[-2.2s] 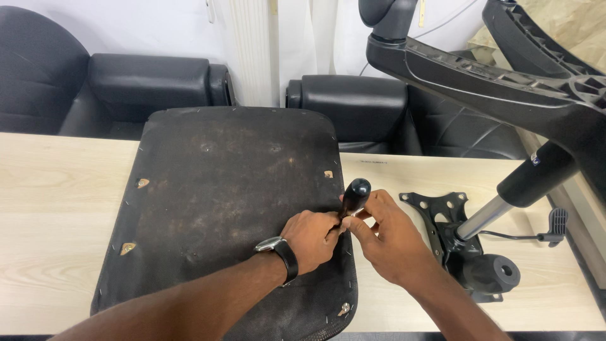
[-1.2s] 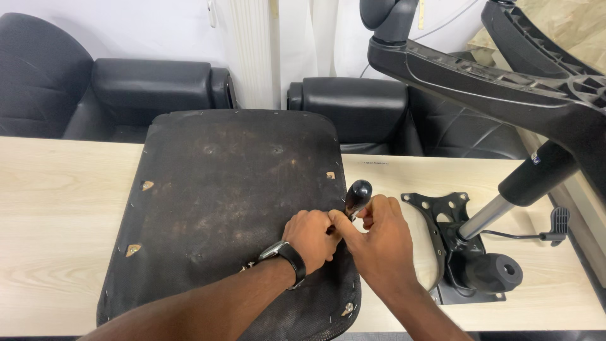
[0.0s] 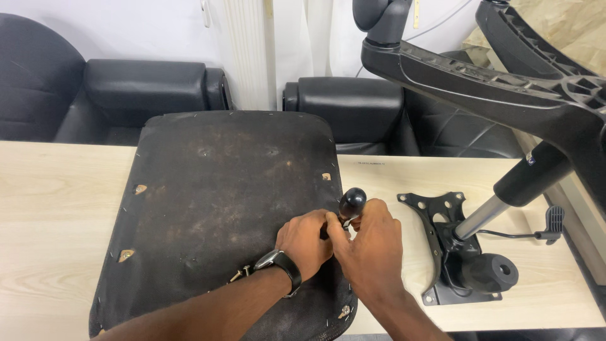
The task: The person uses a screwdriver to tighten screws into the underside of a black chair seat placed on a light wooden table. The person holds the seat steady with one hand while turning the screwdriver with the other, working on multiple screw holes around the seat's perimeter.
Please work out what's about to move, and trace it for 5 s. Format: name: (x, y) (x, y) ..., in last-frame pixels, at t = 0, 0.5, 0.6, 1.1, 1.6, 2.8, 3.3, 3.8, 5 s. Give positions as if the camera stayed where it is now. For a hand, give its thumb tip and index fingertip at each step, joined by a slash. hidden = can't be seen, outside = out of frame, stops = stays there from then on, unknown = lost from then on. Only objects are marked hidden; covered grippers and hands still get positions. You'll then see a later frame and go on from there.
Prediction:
black-handled screwdriver: (349, 208) (344, 203) (341, 204) (349, 200) (350, 198) (336, 189) (342, 197) (355, 196) (353, 194)
left hand: (335, 235)/(334, 224) (333, 232)/(333, 241) (334, 231)/(334, 241) (336, 237)/(335, 234) (337, 232)/(332, 238) (331, 229)/(331, 236) (337, 231)/(338, 241) (343, 232)/(340, 244) (340, 229)/(336, 238)
right hand: (328, 217)/(352, 219) (337, 223)/(339, 203) (335, 224)/(340, 212) (329, 215)/(353, 215) (323, 213)/(354, 220) (321, 205)/(348, 213) (338, 217)/(339, 188) (340, 212)/(353, 207) (343, 214)/(342, 193)

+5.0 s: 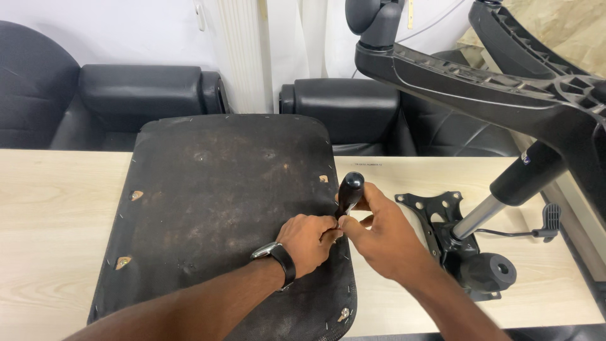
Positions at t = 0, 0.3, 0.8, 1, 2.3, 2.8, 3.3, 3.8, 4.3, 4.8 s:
black-handled screwdriver: (348, 196) (352, 196) (339, 188) (337, 188) (350, 189) (359, 197) (364, 207) (361, 205) (350, 197) (358, 198)
left hand: (337, 230)/(333, 240) (340, 228)/(344, 231) (333, 238)/(331, 234) (336, 237)/(332, 227) (335, 230)/(336, 238) (336, 234)/(335, 241) (343, 233)/(339, 232) (341, 235)/(340, 241) (343, 231)/(343, 234) (344, 236)/(342, 230)
right hand: (339, 216)/(337, 195) (340, 213)/(353, 208) (326, 206)/(346, 203) (323, 203)/(346, 205) (343, 199)/(359, 183) (341, 205)/(374, 202) (341, 210)/(376, 213) (340, 225)/(352, 200) (339, 213)/(354, 203) (341, 204)/(369, 206)

